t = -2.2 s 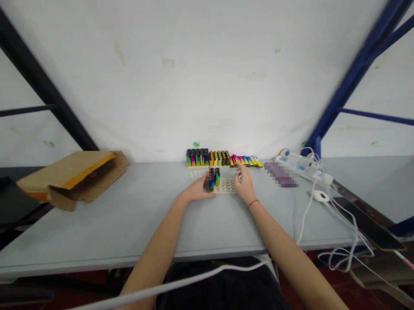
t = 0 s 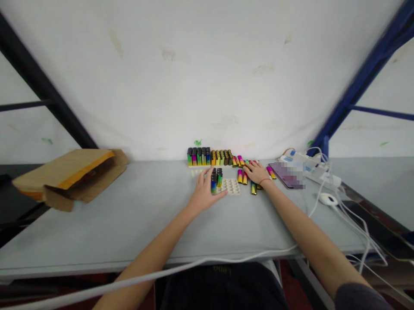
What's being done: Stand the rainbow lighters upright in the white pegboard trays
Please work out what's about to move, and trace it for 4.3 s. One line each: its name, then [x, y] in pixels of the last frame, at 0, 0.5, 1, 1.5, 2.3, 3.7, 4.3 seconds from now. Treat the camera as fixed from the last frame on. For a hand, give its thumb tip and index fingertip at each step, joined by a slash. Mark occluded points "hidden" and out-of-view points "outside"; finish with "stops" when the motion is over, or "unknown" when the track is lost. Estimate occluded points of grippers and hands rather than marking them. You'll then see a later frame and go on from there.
blue rainbow lighter: [254, 188] [257, 194] [258, 203] [260, 209] hidden [276, 212] [251, 131]
bunch of rainbow lighters: hidden [255, 176] [257, 181] [259, 183] stops
left hand: [226, 192]/[214, 167] [218, 196]/[209, 168] [216, 195]/[207, 167] stops

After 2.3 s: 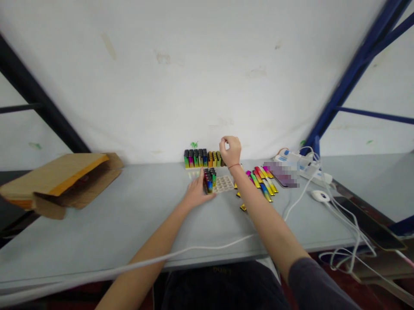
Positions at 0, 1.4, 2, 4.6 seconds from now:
blue rainbow lighter: hidden [273, 210] [245, 132] [236, 171]
right hand: [224, 142]/[220, 144] [271, 205]/[274, 202] [243, 132]/[246, 117] [238, 164]/[233, 168]

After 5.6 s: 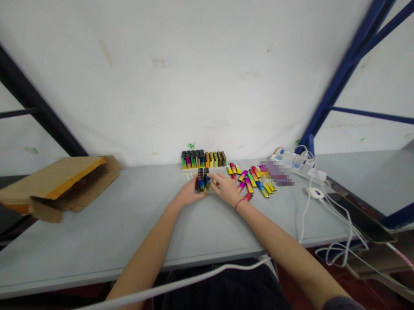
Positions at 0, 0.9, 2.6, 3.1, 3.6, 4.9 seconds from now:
red rainbow lighter: [229, 170] [230, 167] hidden hidden [225, 171] [207, 184]
right hand: [211, 182]/[205, 176] [228, 170]/[227, 168] unknown

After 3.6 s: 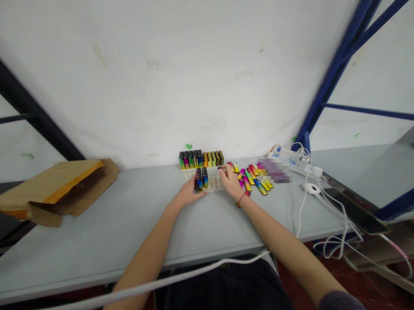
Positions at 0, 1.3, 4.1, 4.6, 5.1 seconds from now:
red rainbow lighter: [223, 170] [206, 184] [206, 184] [206, 185] [206, 188]
right hand: [221, 169]/[219, 171] [224, 174]/[227, 168] unknown

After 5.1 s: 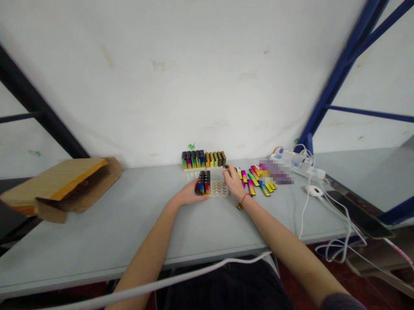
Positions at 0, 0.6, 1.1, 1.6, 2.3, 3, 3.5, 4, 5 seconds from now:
red rainbow lighter: hidden [235, 172] [235, 172] [228, 174] [231, 170] [235, 171] [237, 172] [236, 172] [222, 175]

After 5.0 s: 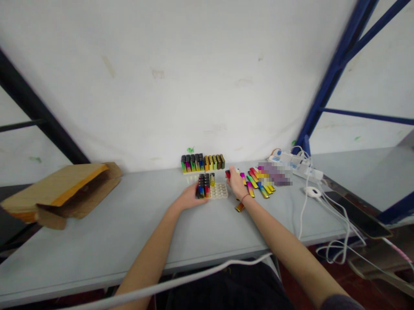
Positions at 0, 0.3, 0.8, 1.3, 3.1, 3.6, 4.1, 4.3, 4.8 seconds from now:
red rainbow lighter: [221, 178] [217, 179] [214, 182] [213, 182] stops
silver and gold lighter: hidden [238, 175] [238, 175] [237, 173] hidden hidden [235, 175] [229, 176] [215, 181]

